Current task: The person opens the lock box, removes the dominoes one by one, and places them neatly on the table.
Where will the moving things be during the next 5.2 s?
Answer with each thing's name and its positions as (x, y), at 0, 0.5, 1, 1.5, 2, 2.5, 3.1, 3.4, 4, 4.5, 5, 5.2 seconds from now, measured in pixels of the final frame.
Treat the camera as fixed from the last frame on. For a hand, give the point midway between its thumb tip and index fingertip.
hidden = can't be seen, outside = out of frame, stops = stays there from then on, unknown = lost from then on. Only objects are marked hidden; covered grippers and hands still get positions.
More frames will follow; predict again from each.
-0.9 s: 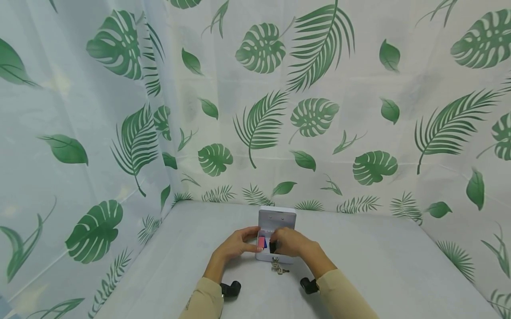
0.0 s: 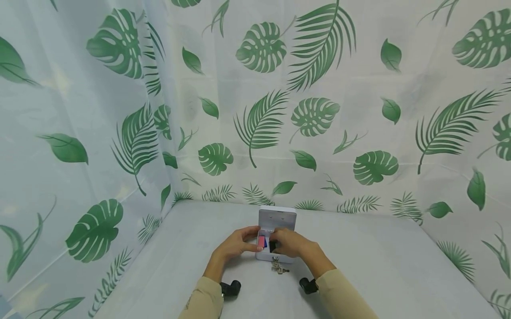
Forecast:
black domino: (272, 245) (274, 239) (278, 239) (281, 239) (285, 239) (289, 238) (295, 237) (297, 238) (301, 238) (304, 238) (307, 239) (308, 240)
right hand: (280, 248) (280, 241) (285, 239) (287, 238) (290, 237) (295, 237) (302, 237) (303, 237) (308, 238) (311, 238) stops

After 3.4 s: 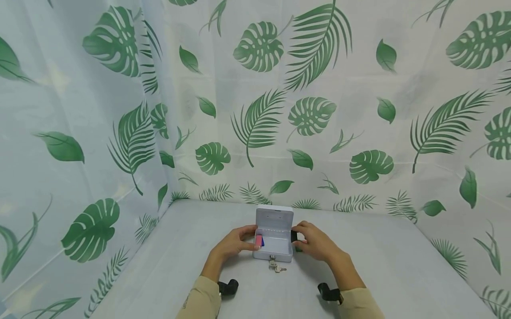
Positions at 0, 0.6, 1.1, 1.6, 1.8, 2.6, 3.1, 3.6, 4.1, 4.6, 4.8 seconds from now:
black domino: (294, 237) (298, 237) (301, 236) (304, 238) (305, 238) (309, 239) (312, 239) (315, 241) stops
right hand: (300, 236) (305, 236) (308, 237) (310, 239) (311, 239) (315, 239) (319, 240) (321, 242) stops

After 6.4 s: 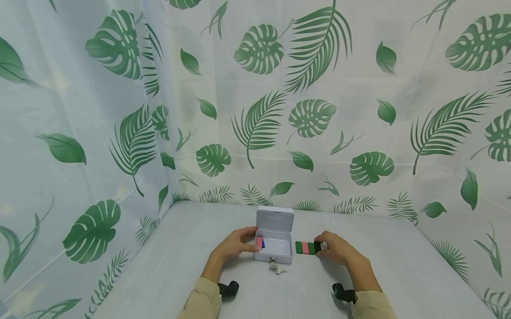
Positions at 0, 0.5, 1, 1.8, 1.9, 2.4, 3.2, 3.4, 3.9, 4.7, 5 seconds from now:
right hand: (324, 248) (324, 249) (323, 249) (323, 249) (323, 249) (323, 249) (324, 249) (324, 249) (322, 241) (309, 237) (306, 237)

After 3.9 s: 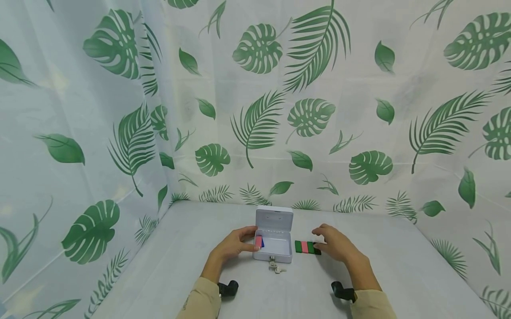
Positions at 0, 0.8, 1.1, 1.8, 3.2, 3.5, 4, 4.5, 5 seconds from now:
right hand: (321, 240) (308, 236) (305, 236) (297, 234) (279, 236) (277, 235) (273, 235) (272, 238) (269, 240)

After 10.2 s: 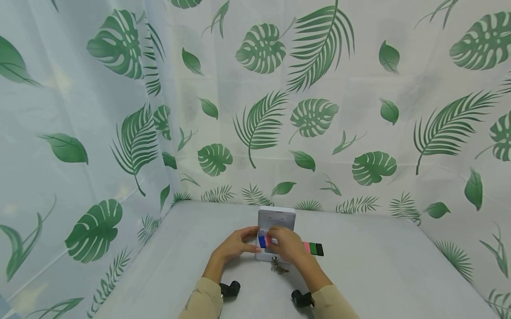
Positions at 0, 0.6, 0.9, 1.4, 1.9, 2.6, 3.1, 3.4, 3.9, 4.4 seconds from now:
pink domino: (268, 240) (273, 239) (276, 237) (280, 236) (285, 234) (288, 235) (291, 235) (292, 235) (296, 235) (300, 234)
right hand: (276, 241) (280, 240) (282, 238) (287, 238) (293, 236) (295, 236) (297, 235) (299, 235) (304, 234) (308, 234)

